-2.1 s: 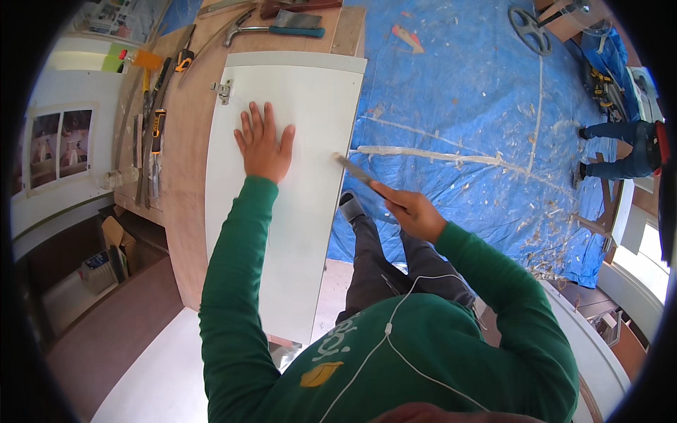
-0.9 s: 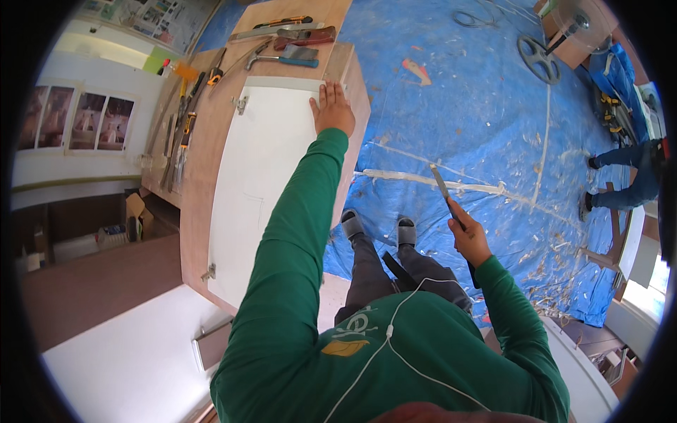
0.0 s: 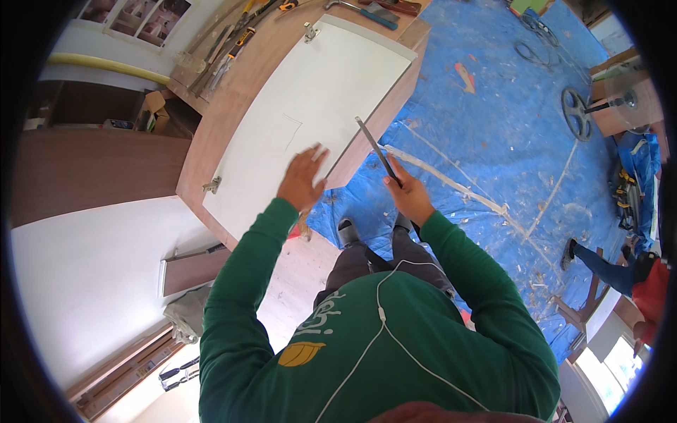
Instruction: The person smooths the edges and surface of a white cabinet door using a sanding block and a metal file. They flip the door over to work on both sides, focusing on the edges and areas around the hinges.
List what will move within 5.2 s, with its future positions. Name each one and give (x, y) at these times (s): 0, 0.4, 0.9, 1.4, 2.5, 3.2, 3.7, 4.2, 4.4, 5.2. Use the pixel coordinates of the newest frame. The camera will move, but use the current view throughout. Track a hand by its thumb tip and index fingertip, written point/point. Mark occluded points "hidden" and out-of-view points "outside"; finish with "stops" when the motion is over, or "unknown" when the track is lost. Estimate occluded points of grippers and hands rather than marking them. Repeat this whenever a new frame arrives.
metal file with black handle: (381, 155) (364, 176) (364, 152) (364, 163) (382, 117) (381, 106) (381, 93) (377, 117) (385, 89) (372, 114)
left hand: (323, 175)/(322, 148) (289, 141)/(275, 125) (288, 143)/(274, 127) (286, 146)/(271, 129) unknown
right hand: (388, 179)/(388, 155) (373, 200)/(367, 177) (375, 176)/(365, 154) (379, 185)/(367, 162) (391, 147)/(383, 123) (392, 136)/(384, 113) (391, 125)/(383, 103) (389, 136)/(380, 115) (394, 118)/(386, 97) (382, 142)/(376, 119)

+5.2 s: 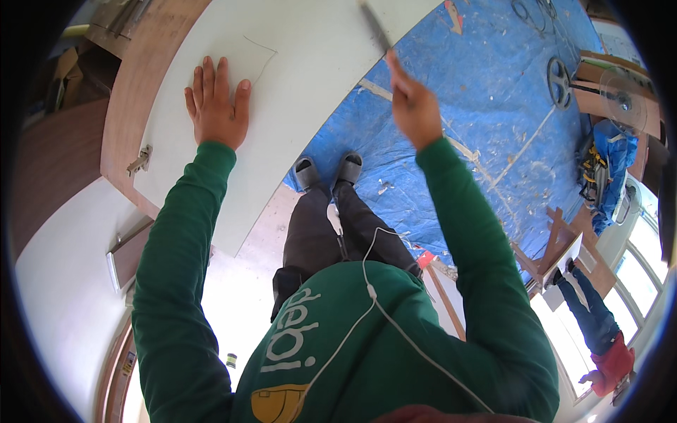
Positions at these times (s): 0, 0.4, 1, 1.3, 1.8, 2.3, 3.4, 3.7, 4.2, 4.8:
metal file with black handle: (386, 48) (408, 100) (398, 115) (397, 113) (399, 107) (388, 121) (373, 79) (377, 91) (375, 79) (385, 67)
right hand: (394, 87)/(392, 55) (413, 95)/(401, 80) (409, 106)/(384, 98) (411, 112)/(381, 104) (402, 116)/(392, 100) (386, 133)/(389, 136) (375, 98)/(379, 102) (376, 107)/(379, 110) (373, 95)/(375, 99) (382, 86)/(384, 92)

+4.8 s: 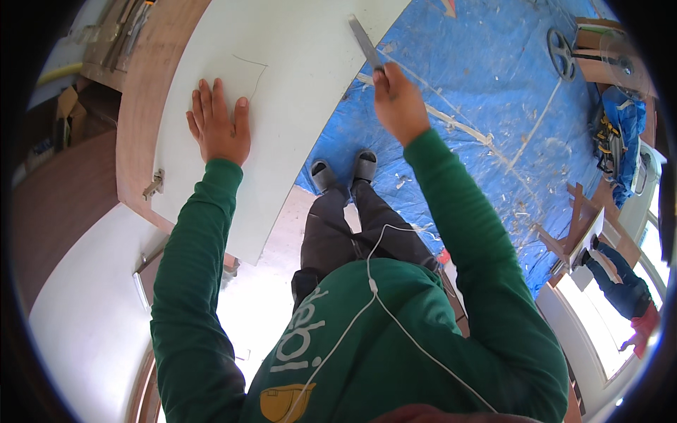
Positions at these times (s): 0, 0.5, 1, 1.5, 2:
metal file with black handle: (376, 63) (369, 85) (384, 45) (378, 59) (372, 67)
right hand: (376, 82)/(379, 88) (374, 88)/(378, 91) (385, 62)/(387, 68) (379, 66)/(384, 73) (379, 74)/(381, 80)

